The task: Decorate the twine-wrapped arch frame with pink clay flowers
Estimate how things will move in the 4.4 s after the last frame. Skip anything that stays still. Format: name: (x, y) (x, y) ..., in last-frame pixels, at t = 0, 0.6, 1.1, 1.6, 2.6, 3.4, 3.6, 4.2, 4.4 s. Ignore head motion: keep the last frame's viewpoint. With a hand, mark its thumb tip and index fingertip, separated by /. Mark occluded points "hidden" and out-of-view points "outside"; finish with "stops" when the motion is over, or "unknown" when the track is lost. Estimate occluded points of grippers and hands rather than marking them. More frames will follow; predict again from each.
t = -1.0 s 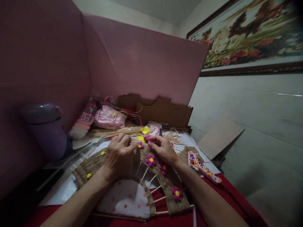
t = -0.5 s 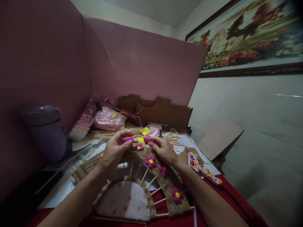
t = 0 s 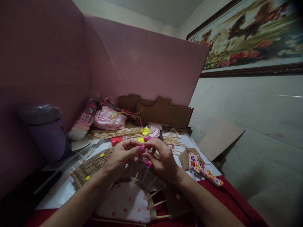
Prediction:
pink clay lump: (143, 149) (139, 150) (131, 141) (131, 144) (130, 151) hidden hidden hidden hidden
small pink clay petal: hidden hidden (149, 151) (144, 149) (143, 150) (151, 145) (146, 149) (144, 152) hidden
left hand: (143, 147)/(144, 146) (145, 152)/(142, 150) (133, 138)/(134, 135) (143, 145)/(140, 150) (144, 149)/(143, 152) (137, 145)/(139, 143) (142, 147)/(143, 151) (144, 150)/(142, 154) (146, 150)/(143, 153)
right hand: (145, 154)/(143, 148) (145, 155)/(142, 155) (153, 150)/(150, 151) (146, 150)/(146, 150) (144, 149)/(145, 151) (153, 142)/(152, 147) (146, 152)/(148, 148) (143, 155)/(143, 152) (145, 154)/(143, 153)

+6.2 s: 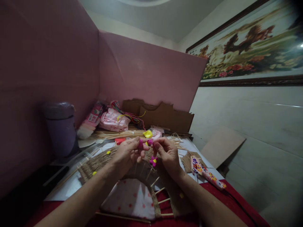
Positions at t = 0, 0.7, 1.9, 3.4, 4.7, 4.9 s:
small pink clay petal: (152, 144) (148, 145) (150, 147) (149, 145) (140, 143) (138, 142)
left hand: (143, 139)/(147, 140) (144, 139)/(145, 142) (140, 138)/(142, 134) (140, 144)/(142, 140) (146, 142)/(145, 145) (144, 143)/(139, 141)
right hand: (154, 143)/(154, 145) (150, 147)/(151, 147) (151, 147)/(153, 144) (151, 147)/(151, 144) (155, 144)/(153, 144) (158, 138)/(156, 141)

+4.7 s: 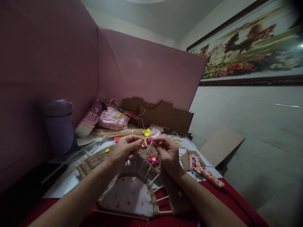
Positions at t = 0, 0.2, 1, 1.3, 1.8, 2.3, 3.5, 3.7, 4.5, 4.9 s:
left hand: (145, 140)/(144, 143) (143, 141)/(138, 139) (139, 147)/(139, 148) (139, 147)/(138, 148) (137, 145)/(139, 146) (136, 151)/(140, 151) (137, 153)/(141, 150) (138, 155)/(143, 151) (139, 156)/(142, 155) (138, 154)/(140, 155)
right hand: (154, 142)/(152, 142) (157, 136)/(155, 139) (150, 141)/(147, 140) stops

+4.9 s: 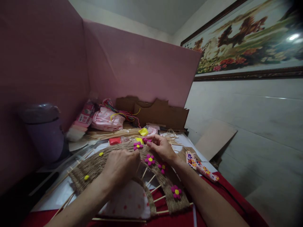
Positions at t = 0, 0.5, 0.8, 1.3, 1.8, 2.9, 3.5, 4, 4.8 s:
pink clay lump: hidden hidden hidden (128, 137) (142, 147) (140, 146) (139, 150) (138, 153) (133, 143)
left hand: (134, 157)/(136, 157) (131, 154)/(137, 144) (132, 155)/(137, 147) (133, 136)/(130, 130) (143, 145)/(143, 140) (145, 151)/(140, 150) (145, 146)/(142, 151) (144, 144)/(142, 152) (132, 136)/(134, 139)
right hand: (146, 143)/(145, 139) (146, 142)/(144, 139) (146, 142)/(145, 139) (146, 142)/(145, 140) (145, 148)/(144, 139) (143, 155)/(141, 155) (145, 149)/(144, 147) (144, 150)/(142, 148) (150, 140)/(148, 141)

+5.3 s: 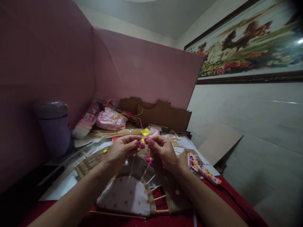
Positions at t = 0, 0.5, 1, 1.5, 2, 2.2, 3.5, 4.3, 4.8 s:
small pink clay petal: (147, 141) (146, 141) (151, 139) (149, 141) (148, 141) (146, 141) (144, 146) (144, 145) (142, 148)
left hand: (142, 141)/(143, 139) (142, 140)/(140, 142) (141, 140)/(139, 141) (139, 137)/(140, 139) (137, 132)/(140, 140) (141, 139)/(141, 137) (144, 143)/(141, 154) (144, 142)/(142, 151) (125, 140)/(131, 136)
right hand: (149, 141)/(148, 143) (150, 139)/(149, 142) (153, 136)/(149, 138) (150, 141)/(149, 140) (151, 140)/(149, 139) (150, 142)/(148, 140) (144, 149)/(144, 147) (146, 147)/(145, 147) (146, 149)/(143, 151)

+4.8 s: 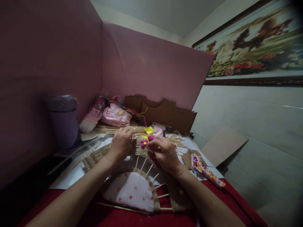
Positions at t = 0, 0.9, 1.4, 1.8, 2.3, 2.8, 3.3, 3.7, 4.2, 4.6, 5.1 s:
right hand: (151, 147)/(148, 148) (146, 147)/(147, 149) (147, 146)/(148, 148) (151, 150)/(144, 148) (152, 147)/(146, 146) (152, 149)/(146, 148) (150, 150)/(145, 148) (150, 151)/(145, 148) (150, 150)/(144, 148) (148, 151)/(142, 149) (152, 139)/(151, 144)

